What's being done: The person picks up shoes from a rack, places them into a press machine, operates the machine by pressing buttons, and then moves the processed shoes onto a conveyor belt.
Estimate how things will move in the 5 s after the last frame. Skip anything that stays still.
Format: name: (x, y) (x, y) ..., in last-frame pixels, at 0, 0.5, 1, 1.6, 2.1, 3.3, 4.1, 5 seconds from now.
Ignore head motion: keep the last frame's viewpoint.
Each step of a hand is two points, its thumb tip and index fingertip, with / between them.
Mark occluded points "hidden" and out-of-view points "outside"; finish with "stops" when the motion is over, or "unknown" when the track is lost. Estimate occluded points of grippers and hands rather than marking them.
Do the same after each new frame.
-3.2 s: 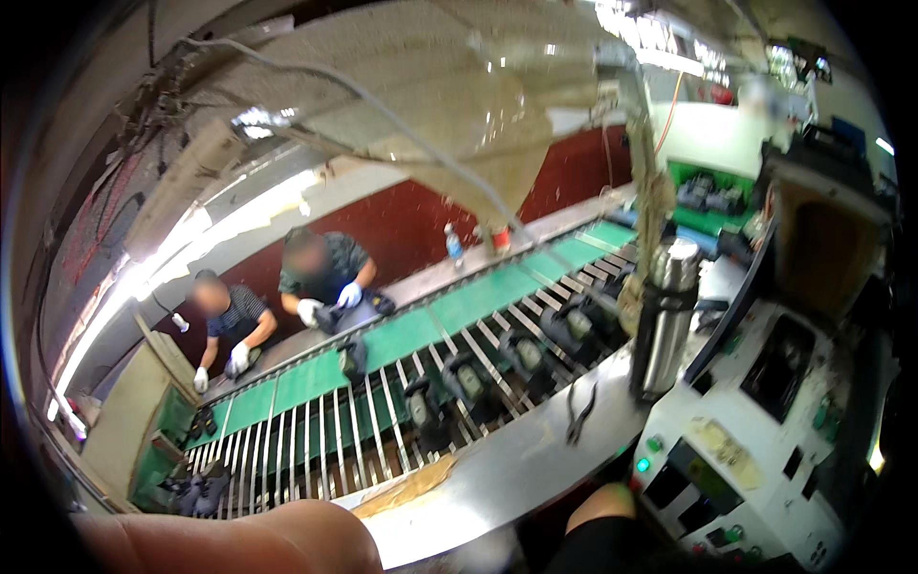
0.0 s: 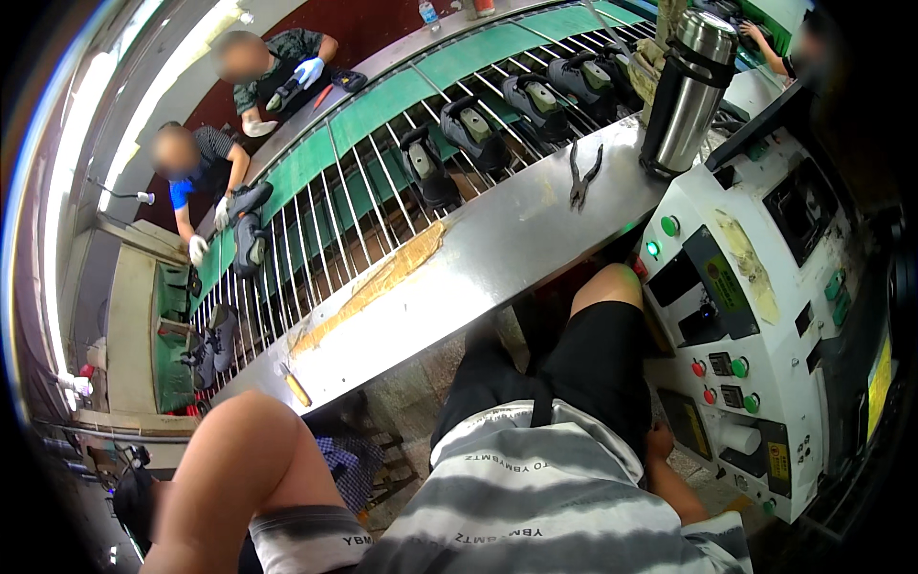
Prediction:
gray sneaker with black sole on a green last: (250, 244) (250, 244) (250, 244) (250, 244) (252, 232) (685, 248) (823, 207) (817, 194)
right hand: (650, 426)/(653, 428) (651, 426)/(656, 421) (664, 414)/(662, 415) (473, 298)/(471, 297) (468, 299)/(462, 299) (728, 273)/(699, 230) (826, 192)/(856, 223) (787, 206)/(812, 197)

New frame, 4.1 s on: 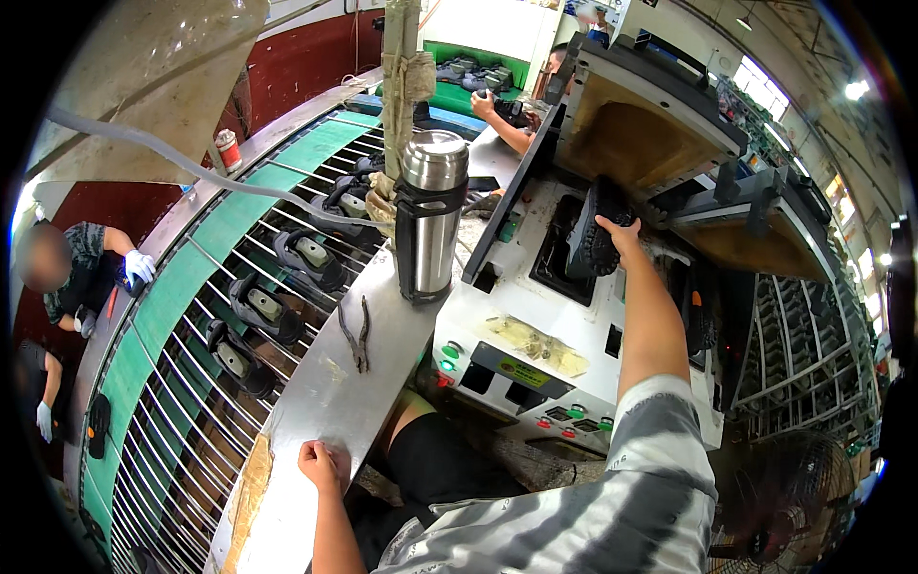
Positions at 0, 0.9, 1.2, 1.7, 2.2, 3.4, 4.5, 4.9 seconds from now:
gray sneaker with black sole on a green last: (595, 230) (585, 232) (583, 248) stops
gray sneaker with black sole on a green last: (699, 309) (699, 309) (699, 309) (698, 299) (729, 320) (217, 448) (200, 407) (209, 411)
left hand: (316, 442)/(322, 447) (322, 441)/(324, 442) (392, 400)/(384, 389) (384, 412)/(388, 409) (316, 481)/(318, 477) (206, 455)/(199, 444) (213, 405)/(194, 404) (149, 439)/(145, 445)
right hand: (595, 218)/(635, 219) (558, 259)/(581, 233) (638, 299)/(653, 282) (684, 305)/(708, 302) (697, 333)/(724, 338) (444, 472)/(434, 442) (286, 430)/(286, 428) (295, 435)/(292, 433)

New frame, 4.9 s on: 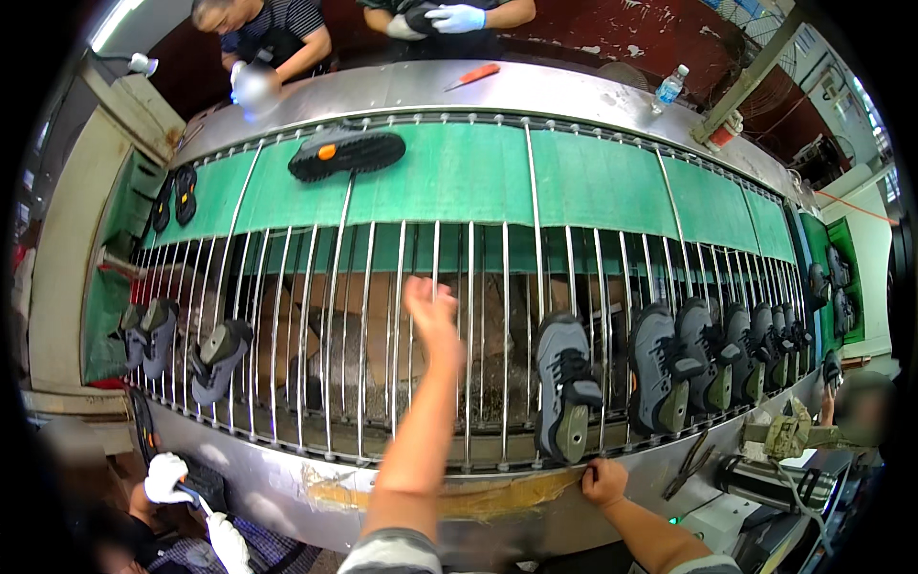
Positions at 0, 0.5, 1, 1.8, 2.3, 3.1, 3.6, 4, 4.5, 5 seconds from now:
gray sneaker with black sole on a green last: (346, 155) (345, 156) (365, 209) outside outside outside outside outside outside hidden
left hand: (441, 293)/(415, 276) (348, 131)/(317, 168) (336, 215)/(341, 215) outside outside outside outside outside outside (638, 530)/(638, 531)
right hand: (590, 469)/(592, 467) (580, 482)/(582, 476) (573, 475)/(579, 470) (642, 568)/outside outside unknown

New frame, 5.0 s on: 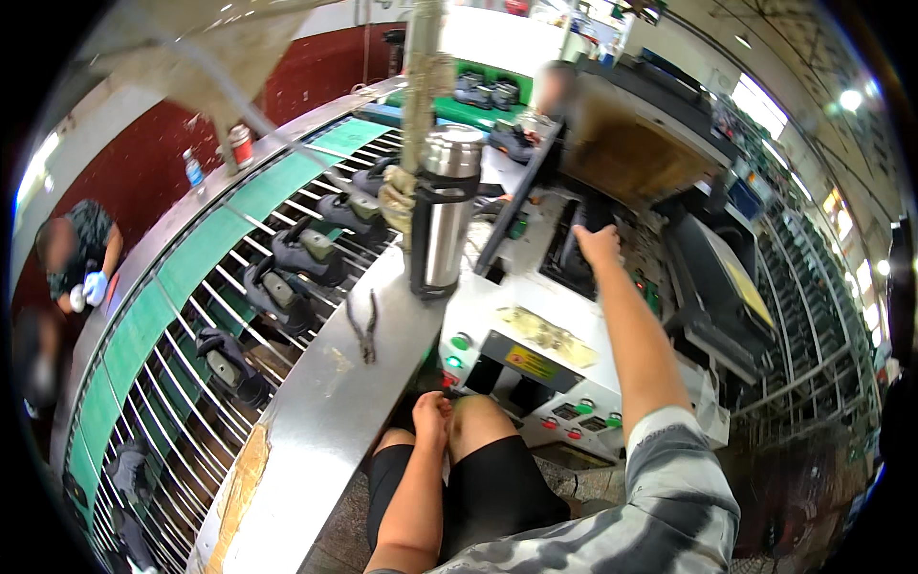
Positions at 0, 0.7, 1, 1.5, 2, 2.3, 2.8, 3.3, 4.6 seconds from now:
gray sneaker with black sole on a green last: (585, 234) (637, 271) (514, 310) (198, 457) (191, 423) stops
gray sneaker with black sole on a green last: (132, 471) (132, 471) (132, 471) (132, 471) (132, 471) (132, 471) (130, 470) (151, 506) (581, 339)
left hand: (438, 394)/(442, 394) (460, 397)/(464, 392) (406, 436)/(412, 384) (204, 493)/(178, 463) (197, 425)/(184, 406) (167, 430)/(162, 426) (150, 446)/(148, 443) (126, 519)/(107, 500) (434, 426)/(439, 427)
right hand: (575, 232)/(609, 231) (600, 285)/(623, 279) (514, 359)/(515, 328) (360, 476)/(356, 467) (308, 487)/(310, 486) (309, 493)/(312, 492) (308, 495)/(310, 493) (296, 476)/(297, 478) (612, 352)/(600, 321)

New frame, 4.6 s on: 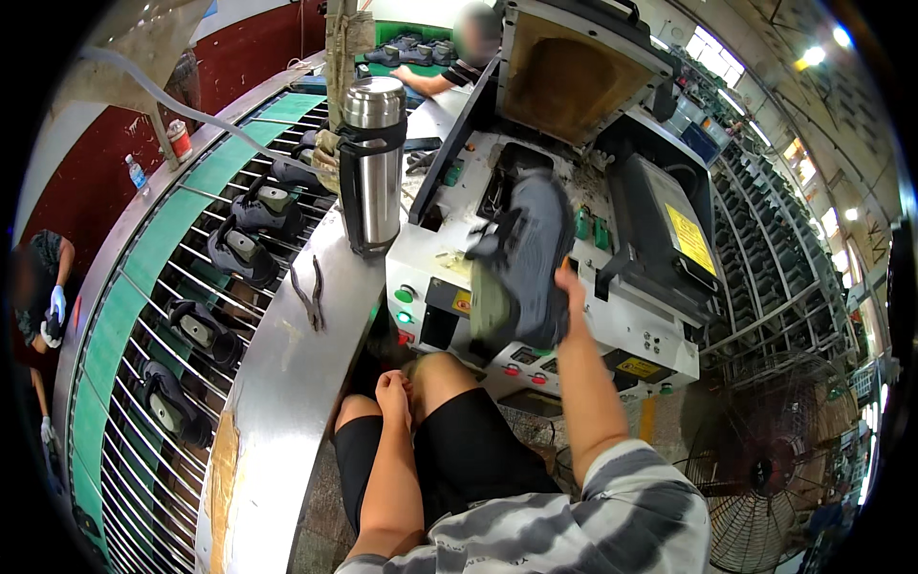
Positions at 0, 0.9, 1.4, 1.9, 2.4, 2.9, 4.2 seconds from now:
gray sneaker with black sole on a green last: hidden (654, 249) (654, 249) (644, 243) (683, 243) (635, 292) (163, 448)
gray sneaker with black sole on a green last: (522, 261) (523, 184) (521, 181) (521, 181) hidden hidden hidden
left hand: (396, 373)/(402, 374) (411, 369)/(414, 368) (394, 349)/(385, 335) (392, 364)/(394, 357) (394, 370)/(396, 368) (462, 393)/(461, 368) (170, 463)/(154, 470)
right hand: (556, 273)/(543, 246) (513, 164)/(545, 159) (608, 211)/(618, 200) (641, 237)/(665, 232) (667, 259)/(700, 264) (625, 322)/(631, 301) outside

